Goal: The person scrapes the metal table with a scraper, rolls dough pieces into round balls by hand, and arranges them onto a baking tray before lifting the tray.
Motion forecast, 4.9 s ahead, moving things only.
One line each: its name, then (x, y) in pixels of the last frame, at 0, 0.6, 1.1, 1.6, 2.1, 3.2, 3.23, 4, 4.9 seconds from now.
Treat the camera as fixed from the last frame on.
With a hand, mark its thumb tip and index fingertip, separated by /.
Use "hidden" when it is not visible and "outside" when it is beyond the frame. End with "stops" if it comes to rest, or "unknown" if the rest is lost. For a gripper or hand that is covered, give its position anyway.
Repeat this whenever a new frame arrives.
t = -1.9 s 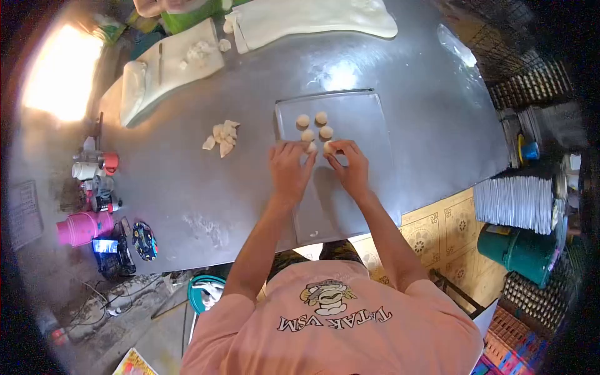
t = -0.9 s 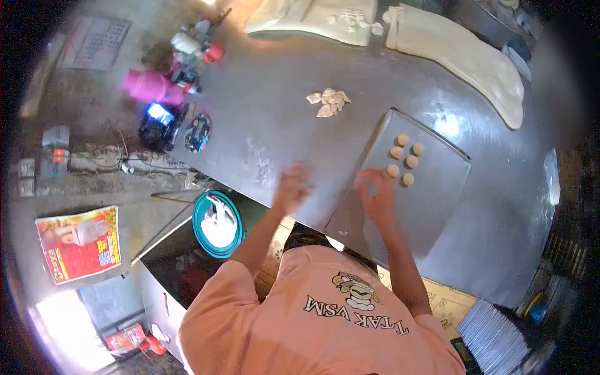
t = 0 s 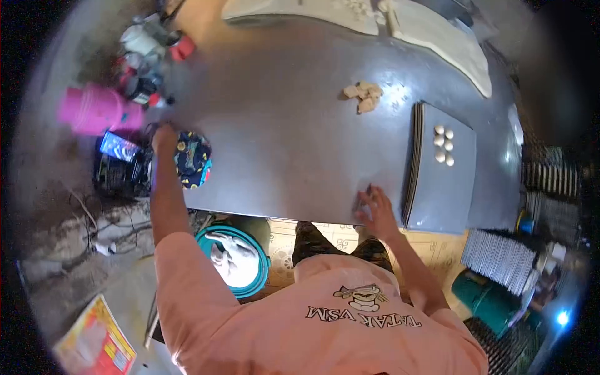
small dark scraper: hidden (251, 150) (295, 160) (289, 171) (296, 169) (272, 119) (284, 125) (340, 158) (375, 151)
left hand: (173, 125)/(167, 126) (251, 148)/(249, 138) (300, 164)/(292, 155) (289, 171)/(285, 161) (295, 174)/(288, 167) (283, 123)/(280, 118) (296, 131)/(291, 127) (342, 162)/(335, 158) (380, 163)/(379, 166)
right hand: (362, 213)/(365, 191) (339, 223)/(346, 202) (366, 272)/(372, 266) (369, 268)/(373, 262) (357, 257)/(356, 249) (342, 221)/(329, 219) (344, 221)/(331, 218) (359, 221)/(345, 219) (383, 225)/(370, 221)

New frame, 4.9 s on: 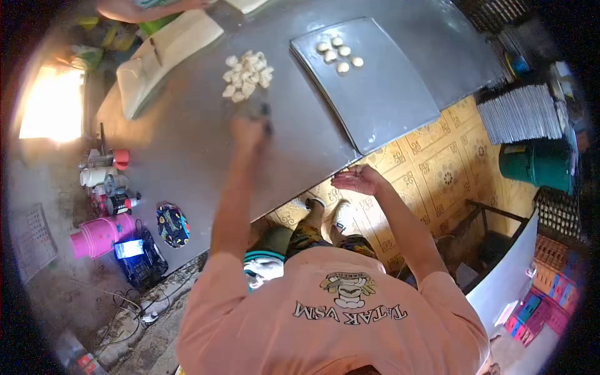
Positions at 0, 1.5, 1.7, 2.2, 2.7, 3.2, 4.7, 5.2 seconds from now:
small dark scraper: (265, 120) (224, 207) (248, 208) (270, 199) (288, 190) (150, 210) hidden hidden
left hand: (279, 124)/(280, 127) (229, 206)/(225, 208) (252, 204)/(246, 204) (265, 195)/(255, 190) (295, 194)/(289, 185) (163, 209)/(158, 207) (345, 141)/(339, 135) (345, 156)/(340, 147)
right hand: (352, 168)/(339, 173) (287, 200)/(279, 211) (286, 202)/(278, 209) (294, 197)/(284, 207) (307, 187)/(297, 195) (358, 182)/(347, 187) (434, 209)/(432, 206) (409, 146)/(404, 143)

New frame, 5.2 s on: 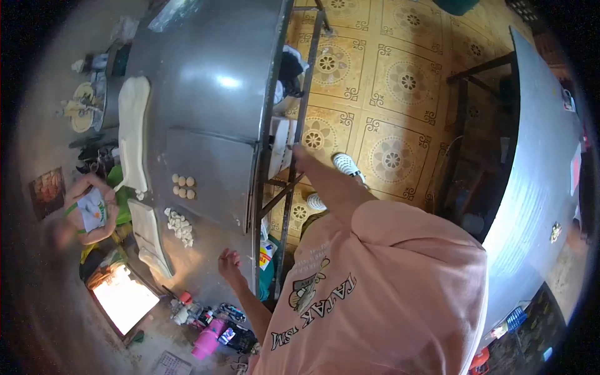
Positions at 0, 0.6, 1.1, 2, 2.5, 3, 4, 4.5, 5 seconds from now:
dough ball: hidden hidden hidden hidden hidden hidden hidden (217, 244) (197, 202)
dough ball: hidden hidden hidden hidden hidden hidden hidden (214, 226) (201, 190)
left hand: (233, 252)/(229, 247) (225, 247)/(222, 245) (193, 223)/(189, 222) (228, 267)/(226, 266) (226, 259)/(225, 259) (225, 263)/(225, 262) (237, 258)/(231, 256) (221, 244)/(217, 243) (185, 200)/(183, 203)
right hand: (310, 139)/(306, 141) (391, 154)/(389, 144) (335, 210)/(333, 203) (219, 241)/(217, 236) (220, 245)/(215, 244) (221, 240)/(217, 238) (237, 253)/(235, 251) (218, 225)/(211, 223) (192, 183)/(188, 175)

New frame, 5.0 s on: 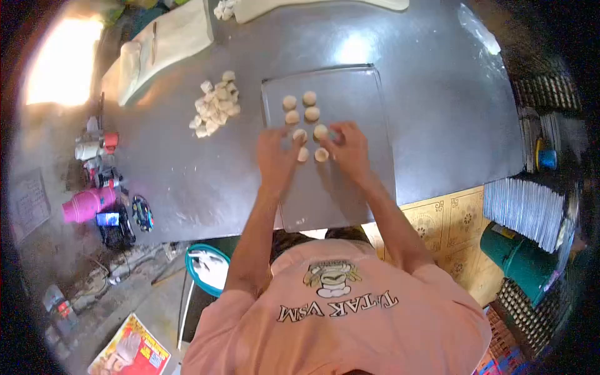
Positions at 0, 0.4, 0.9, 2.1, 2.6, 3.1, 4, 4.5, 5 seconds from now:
dough ball: hidden hidden hidden hidden hidden hidden (193, 207) (284, 186) (299, 176)
dough ball: hidden hidden hidden hidden hidden hidden hidden (305, 183) (319, 174)
left hand: (301, 138)/(292, 133) (302, 135)/(295, 129) (298, 164)/(294, 155) (198, 194)/(199, 189) (211, 182)/(210, 180) (207, 187)/(206, 179) (197, 197)/(186, 190) (278, 197)/(276, 187) (300, 162)/(292, 153)
right hand: (328, 139)/(335, 128) (316, 136)/(315, 126) (321, 162)/(316, 151) (247, 174)/(249, 171) (227, 185)/(225, 181) (233, 187)/(229, 177) (227, 196)/(226, 192) (308, 195)/(307, 184) (317, 157)/(322, 145)

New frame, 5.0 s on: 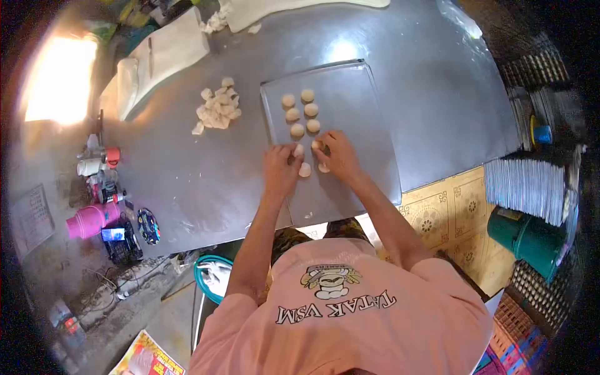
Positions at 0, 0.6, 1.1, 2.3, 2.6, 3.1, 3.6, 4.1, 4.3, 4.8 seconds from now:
dough ball: hidden hidden (201, 140) hidden hidden hidden hidden (282, 194) (313, 183) (314, 188)
dough ball: hidden hidden hidden hidden hidden hidden hidden (304, 195) (331, 180) (330, 183)
left hand: (304, 156)/(296, 148) (311, 177)/(304, 168) (199, 142)/(197, 143) (210, 193)/(209, 192) (217, 216)/(214, 214) (217, 200)/(215, 198) (206, 198)/(196, 193) (284, 199)/(280, 191) (318, 191)/(315, 182) (315, 187)/(307, 180)
right hand: (320, 151)/(323, 138) (328, 172)/(325, 158) (267, 169)/(268, 158) (233, 185)/(230, 182) (252, 195)/(249, 190) (237, 204)/(232, 199) (229, 203)/(231, 196) (308, 202)/(309, 192) (333, 188)/(336, 178) (331, 171)/(337, 161)

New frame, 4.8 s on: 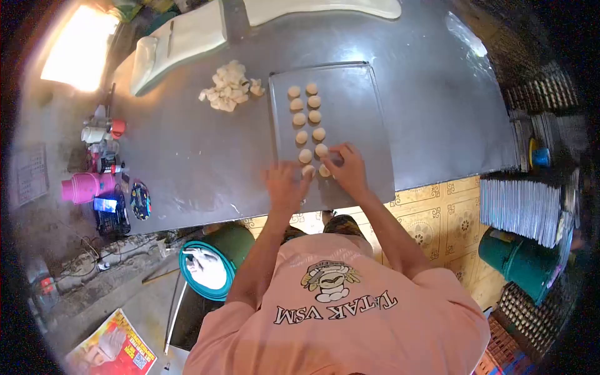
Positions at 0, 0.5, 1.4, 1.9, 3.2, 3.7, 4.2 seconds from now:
dough ball: hidden (255, 88) hidden hidden hidden hidden (197, 203)
left hand: (310, 171)/(303, 163) (261, 89)/(254, 91) (202, 176)/(200, 172) (211, 171)/(209, 171) (219, 186)/(217, 180) (209, 189)/(208, 185) (206, 195)/(197, 187)
right hand: (327, 159)/(334, 151) (340, 165)/(341, 160) (252, 151)/(253, 146) (237, 164)/(239, 157) (233, 175)/(230, 172) (228, 175)/(228, 170) (234, 184)/(237, 176)

